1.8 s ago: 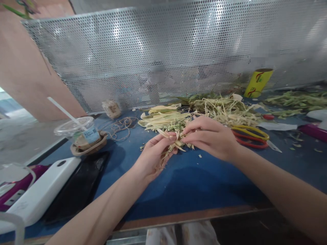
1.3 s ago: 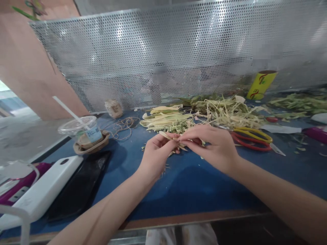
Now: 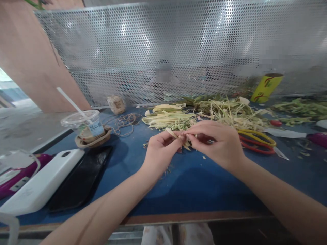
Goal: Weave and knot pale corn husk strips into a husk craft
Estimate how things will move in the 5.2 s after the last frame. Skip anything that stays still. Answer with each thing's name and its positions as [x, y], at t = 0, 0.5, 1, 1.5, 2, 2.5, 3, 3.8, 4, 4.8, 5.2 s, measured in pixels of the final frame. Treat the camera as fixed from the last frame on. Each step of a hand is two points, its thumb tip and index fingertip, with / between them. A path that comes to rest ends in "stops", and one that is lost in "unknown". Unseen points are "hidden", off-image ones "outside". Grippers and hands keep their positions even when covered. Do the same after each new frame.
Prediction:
braided corn husk craft: [183, 140] [181, 143] [179, 145] [180, 145] [180, 144] [182, 144] [188, 143] [187, 141] [186, 142] [183, 146] [182, 150]
left hand: [186, 138]/[187, 139] [185, 138]/[189, 138] [184, 137]/[187, 137] [185, 136]/[188, 136] [184, 137]/[186, 137] [185, 136]/[187, 137] [191, 139]/[187, 136] [190, 137]/[188, 132] [190, 135]/[188, 134] [189, 139]/[190, 137] [192, 141]/[191, 140]
right hand: [192, 136]/[186, 137] [190, 138]/[188, 141] [190, 140]/[189, 143] [190, 139]/[187, 141] [190, 137]/[186, 139] [191, 137]/[189, 141] [192, 136]/[191, 139] [193, 134]/[195, 125] [195, 134]/[194, 125] [193, 139]/[185, 137] [199, 151]/[194, 157]

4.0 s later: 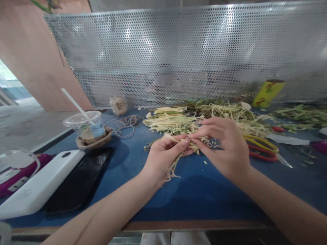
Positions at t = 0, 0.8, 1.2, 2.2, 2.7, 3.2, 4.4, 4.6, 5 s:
braided corn husk craft: [188, 146] [185, 150] [184, 155] [185, 157] [184, 156] [186, 152] [181, 151] [180, 152] [182, 149]
left hand: [193, 140]/[190, 138] [191, 143]/[192, 142] [194, 146]/[194, 145] [194, 145]/[193, 146] [193, 144]/[192, 144] [185, 136]/[188, 146] [183, 137]/[181, 144] [183, 136]/[181, 143] [185, 137]/[181, 147]
right hand: [198, 139]/[197, 130] [195, 143]/[187, 141] [201, 156]/[197, 162] [200, 147]/[208, 149] [198, 145]/[205, 150] [199, 145]/[199, 149] [200, 149]/[201, 155] [199, 148]/[204, 154] [191, 143]/[196, 141]

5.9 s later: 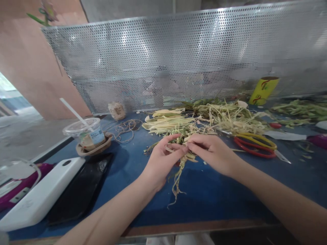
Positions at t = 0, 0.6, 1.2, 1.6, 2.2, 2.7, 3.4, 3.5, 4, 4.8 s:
braided corn husk craft: [185, 158] [186, 157] [185, 157] [181, 151] [183, 151] [183, 149] [187, 147] [184, 146] [183, 149] [185, 153]
left hand: [189, 147]/[182, 136] [187, 146]/[188, 141] [188, 153]/[181, 134] [182, 143]/[174, 128] [186, 144]/[178, 129] [183, 141]/[183, 139] [178, 141]/[176, 148] [177, 140]/[175, 146] [178, 143]/[179, 148] [176, 146]/[180, 127]
right hand: [189, 145]/[197, 154] [189, 144]/[198, 154] [187, 144]/[194, 153] [188, 146]/[185, 148] [190, 145]/[188, 148] [191, 142]/[188, 148] [192, 138]/[199, 145] [194, 134]/[197, 140] [186, 145]/[180, 145] [185, 149]/[182, 149]

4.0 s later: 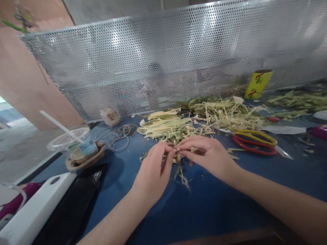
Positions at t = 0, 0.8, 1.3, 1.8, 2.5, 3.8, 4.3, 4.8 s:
braided corn husk craft: [178, 157] [181, 162] [184, 166] [184, 167] [183, 165] [181, 156] [176, 161] [171, 163]
left hand: [172, 151]/[174, 156] [171, 155]/[173, 134] [174, 155]/[164, 128] [173, 157]/[166, 145] [176, 155]/[177, 158] [183, 159]/[179, 150] [182, 164]/[184, 159] [176, 165]/[181, 164]
right hand: [182, 152]/[176, 153] [181, 156]/[178, 157] [180, 158]/[183, 161] [184, 162]/[186, 162] [181, 154]/[184, 158] [186, 149]/[182, 149] [188, 158]/[192, 163] [184, 158]/[187, 166]

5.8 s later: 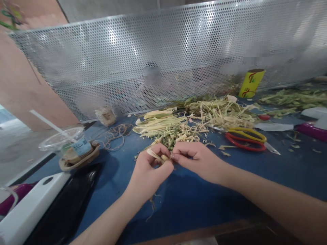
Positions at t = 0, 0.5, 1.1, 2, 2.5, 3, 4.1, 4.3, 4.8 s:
braided corn husk craft: [163, 160] [170, 167] [170, 165] [172, 160] [175, 161] [175, 153] [174, 163] [176, 168] [186, 176]
left hand: [172, 163]/[169, 162] [171, 161]/[170, 162] [171, 155]/[169, 139] [167, 154]/[164, 132] [169, 156]/[159, 129] [165, 150]/[160, 136] [168, 159]/[170, 139] [172, 162]/[180, 149] [175, 173]/[187, 170]
right hand: [173, 157]/[182, 164] [173, 157]/[185, 165] [172, 160]/[183, 160] [181, 157]/[182, 164] [179, 154]/[185, 163] [178, 150]/[173, 148] [179, 155]/[180, 139] [180, 159]/[179, 141] [182, 164]/[176, 145]

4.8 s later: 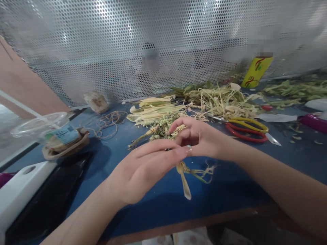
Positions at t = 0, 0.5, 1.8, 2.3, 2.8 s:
braided corn husk craft: [183, 168] [191, 185] [181, 166] [181, 164] [181, 159]
left hand: [171, 164]/[185, 161] [180, 171]/[192, 148] [175, 156]/[146, 103] unknown
right hand: [179, 154]/[172, 133] [185, 169]/[168, 144] [176, 155]/[177, 146] [178, 148]/[182, 140] [180, 144]/[186, 137]

